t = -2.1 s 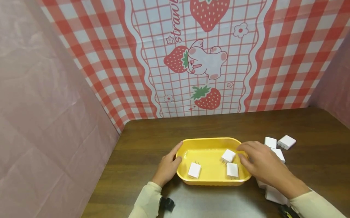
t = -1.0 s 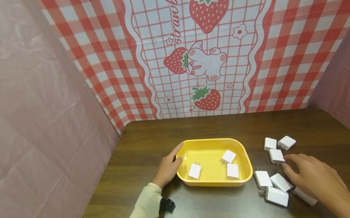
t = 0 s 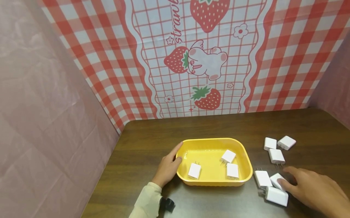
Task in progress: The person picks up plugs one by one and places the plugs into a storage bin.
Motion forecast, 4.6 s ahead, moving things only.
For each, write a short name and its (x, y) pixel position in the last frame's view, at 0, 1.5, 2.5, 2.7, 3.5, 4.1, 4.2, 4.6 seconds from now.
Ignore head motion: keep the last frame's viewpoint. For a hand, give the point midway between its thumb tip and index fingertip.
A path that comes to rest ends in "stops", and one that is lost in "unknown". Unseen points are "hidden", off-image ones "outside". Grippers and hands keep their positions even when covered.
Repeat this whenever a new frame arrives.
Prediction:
white charger plug: hidden (302, 192) (306, 187) (305, 185) (290, 176) (271, 168) (268, 166) (255, 163)
right hand: (284, 179) (297, 187) (300, 179) (301, 176) (290, 170) (273, 164) (271, 163) (259, 161)

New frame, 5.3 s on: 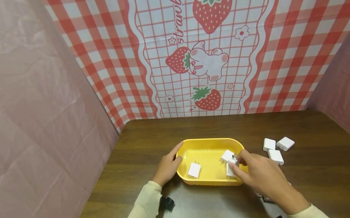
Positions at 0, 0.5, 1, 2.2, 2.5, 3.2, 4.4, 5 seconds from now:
white charger plug: (234, 163) (224, 168) (217, 172) stops
white charger plug: (279, 182) (279, 182) (279, 182) hidden hidden (277, 180) (278, 180) (278, 168)
right hand: (237, 164) (227, 167) (223, 169) (251, 160) (260, 165) (271, 177) (275, 177) (277, 165)

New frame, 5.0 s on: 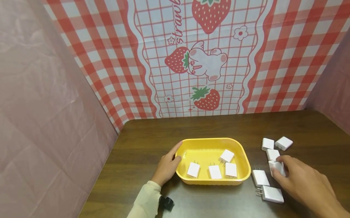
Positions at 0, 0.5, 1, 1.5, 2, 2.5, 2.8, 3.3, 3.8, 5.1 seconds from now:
white charger plug: (276, 168) (261, 157) (242, 152) (229, 151) (219, 153) (211, 154) stops
right hand: (276, 165) (263, 156) (246, 151) (233, 151) (223, 153) (220, 153) (224, 152) (244, 142) (267, 139) (280, 144)

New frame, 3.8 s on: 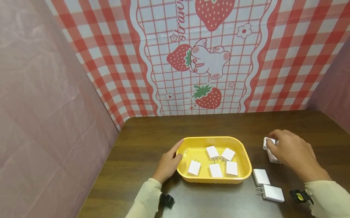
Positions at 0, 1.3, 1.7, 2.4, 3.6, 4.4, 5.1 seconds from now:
white charger plug: hidden (281, 143) (282, 143) (284, 143) (273, 139) (261, 139) (245, 138)
right hand: (269, 138) (282, 144) (284, 143) (287, 143) (274, 138) (263, 139) (247, 140)

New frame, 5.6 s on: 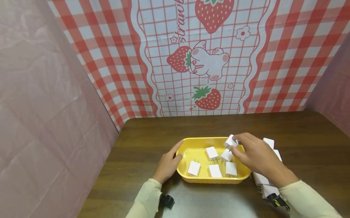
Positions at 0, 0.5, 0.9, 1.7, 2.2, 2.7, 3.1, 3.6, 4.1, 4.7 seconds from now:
white charger plug: (231, 142) (220, 150) (210, 158) (206, 169) stops
right hand: (234, 143) (222, 152) (212, 159) (210, 159) (219, 153) (236, 145) (252, 145) (266, 147) (270, 152) (265, 148)

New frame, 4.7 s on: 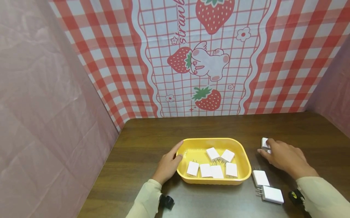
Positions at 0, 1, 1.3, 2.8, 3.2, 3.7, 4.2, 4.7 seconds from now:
white charger plug: (265, 144) (265, 144) (264, 145) (261, 139) (253, 137) (242, 141) (231, 146) (222, 156)
right hand: (266, 149) (266, 146) (267, 147) (261, 137) (252, 136) (242, 139) (232, 145) (223, 155)

